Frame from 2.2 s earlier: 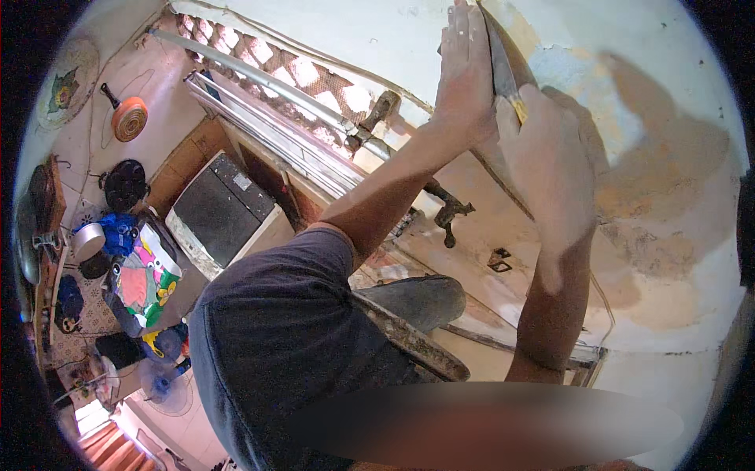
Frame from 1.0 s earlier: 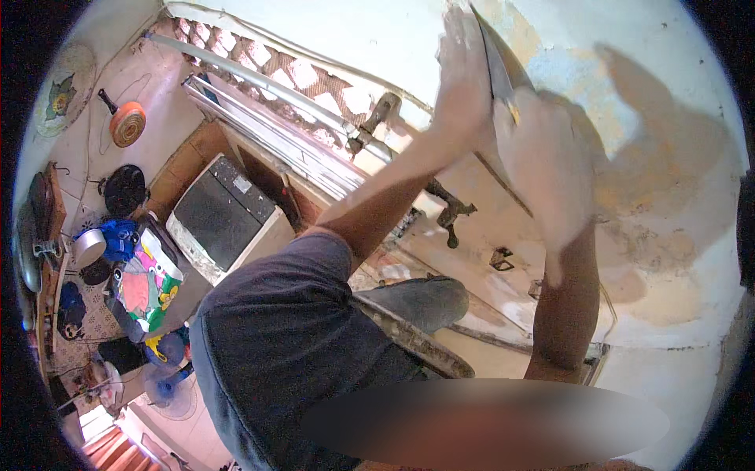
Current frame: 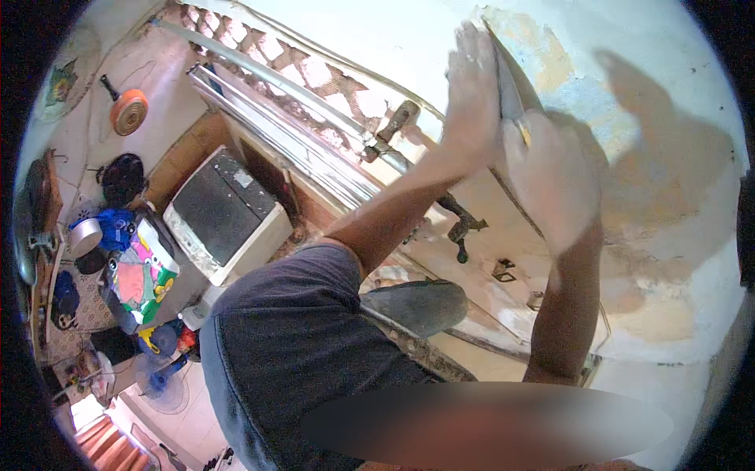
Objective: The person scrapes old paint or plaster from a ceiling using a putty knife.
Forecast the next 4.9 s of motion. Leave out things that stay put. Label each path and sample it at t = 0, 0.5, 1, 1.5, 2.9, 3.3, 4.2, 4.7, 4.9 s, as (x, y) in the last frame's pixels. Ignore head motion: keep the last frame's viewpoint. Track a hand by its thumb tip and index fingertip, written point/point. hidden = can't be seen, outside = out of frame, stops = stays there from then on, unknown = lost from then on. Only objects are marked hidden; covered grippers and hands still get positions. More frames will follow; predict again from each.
putty knife with yellow handle: (507, 97) (559, 327) (431, 394) (495, 358) (524, 177) (525, 174) (512, 157) (536, 178) (538, 189)
left hand: (519, 106)/(480, 34) (523, 325)/(548, 292) (450, 297)/(450, 282) (431, 288)/(434, 282) (516, 182)/(523, 134) (523, 185)/(517, 132) (517, 193)/(507, 133) (533, 195)/(525, 135) (530, 198)/(523, 140)
right hand: (512, 132)/(528, 141) (544, 351)/(540, 357) (423, 401)/(421, 401) (472, 373)/(460, 378) (519, 210)/(529, 213) (520, 211)/(531, 216) (519, 197)/(530, 199) (531, 210)/(543, 213) (531, 207)/(543, 204)

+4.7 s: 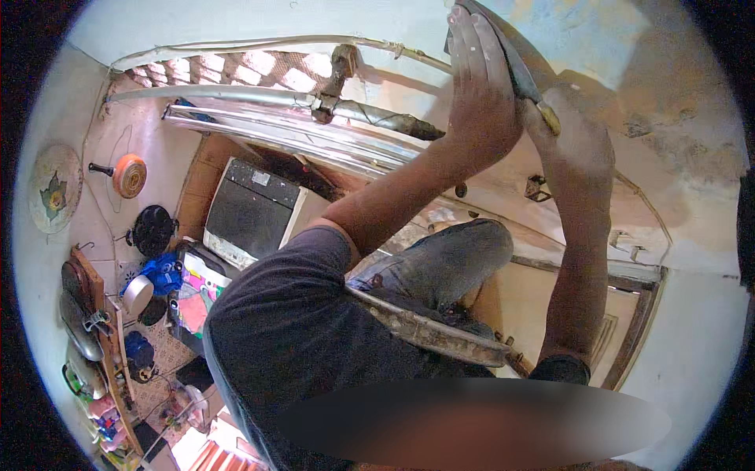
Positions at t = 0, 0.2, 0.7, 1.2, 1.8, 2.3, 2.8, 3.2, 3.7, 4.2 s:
putty knife with yellow handle: (517, 71) (525, 83) (517, 79) (494, 62) (484, 80) (495, 87) (512, 92) (514, 91) (519, 96) (528, 90)
right hand: (525, 112)/(543, 111) (521, 107)/(538, 99) (524, 111)/(543, 118) (517, 102)/(538, 103) (511, 134)/(515, 115) (506, 143)/(518, 134) (529, 130)/(538, 121) stops

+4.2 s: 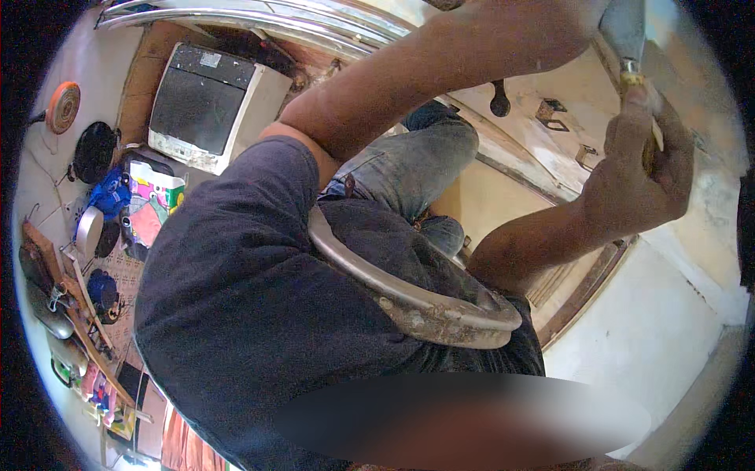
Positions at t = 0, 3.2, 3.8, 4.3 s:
putty knife with yellow handle: (626, 33) outside (602, 17) outside
right hand: (624, 83)/(640, 80) (610, 42)/(627, 43) (612, 66)/(628, 76) (605, 48)/(619, 54)

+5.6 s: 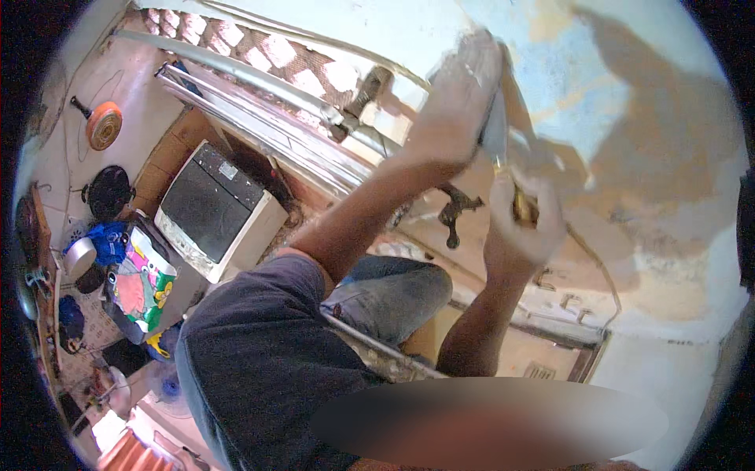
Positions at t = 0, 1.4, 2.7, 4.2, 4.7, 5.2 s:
putty knife with yellow handle: (495, 132) (493, 94) (478, 98) (486, 119) (501, 120) (478, 87)
left hand: (483, 101)/(493, 44) (474, 74)/(473, 14) (488, 93)/(463, 23) (412, 100)/(392, 124) (442, 110)/(404, 134) (482, 94)/(491, 115)
right hand: (503, 166)/(515, 166) (504, 150)/(513, 142) (482, 138)/(496, 134) (518, 173)/(525, 174) (528, 180)/(536, 179) (506, 146)/(516, 140)

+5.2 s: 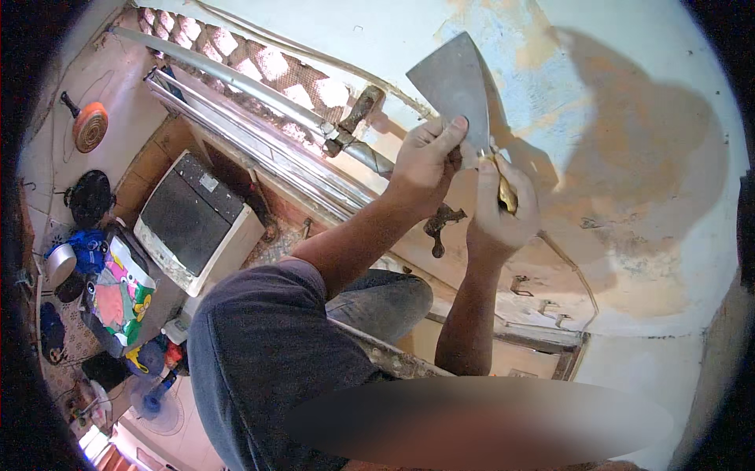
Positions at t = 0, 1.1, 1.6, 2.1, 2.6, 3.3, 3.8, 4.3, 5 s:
putty knife with yellow handle: (465, 108) (439, 79) (459, 110) (470, 120) (470, 114) (470, 120) (471, 124) (455, 97) (462, 115)
left hand: (468, 115)/(476, 134) (441, 90)/(460, 95) (453, 126)/(456, 112) (450, 146)/(450, 81) (485, 134)/(457, 69) unknown
right hand: (489, 162)/(498, 157) (464, 136)/(471, 135) (479, 166)/(484, 164) (484, 171)/(493, 162) (472, 175)/(485, 162) (467, 181)/(483, 166) (476, 179)/(487, 164) (463, 157)/(469, 142) (482, 176)/(487, 160)

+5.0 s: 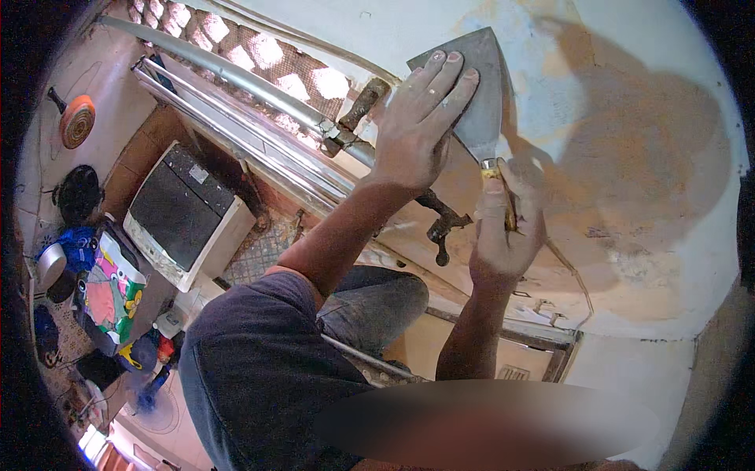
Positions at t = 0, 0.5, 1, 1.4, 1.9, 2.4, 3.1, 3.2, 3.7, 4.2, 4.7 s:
putty knife with yellow handle: (478, 118) (502, 99) (496, 98) (497, 99) (489, 99) (483, 86) (453, 81) (463, 87) (459, 72) (471, 81) (460, 63)
left hand: (446, 116)/(474, 74) (474, 92)/(497, 41) (473, 86)/(486, 28) (472, 92)/(489, 36) (484, 84)/(477, 25) (470, 71)/(466, 11) (461, 72)/(437, 13) (471, 77)/(453, 14) (454, 58)/outside (465, 73)/(468, 11) (464, 56)/outside
right hand: (496, 186)/(502, 168) (520, 169)/(529, 150) (504, 162)/(512, 150) (507, 165)/(518, 155) (500, 159)/(510, 145) (502, 134)/(508, 132) (470, 140)/(479, 130) (467, 145)/(478, 134) (476, 122)/(486, 113) (487, 128)/(491, 126) (471, 128)/(479, 120)

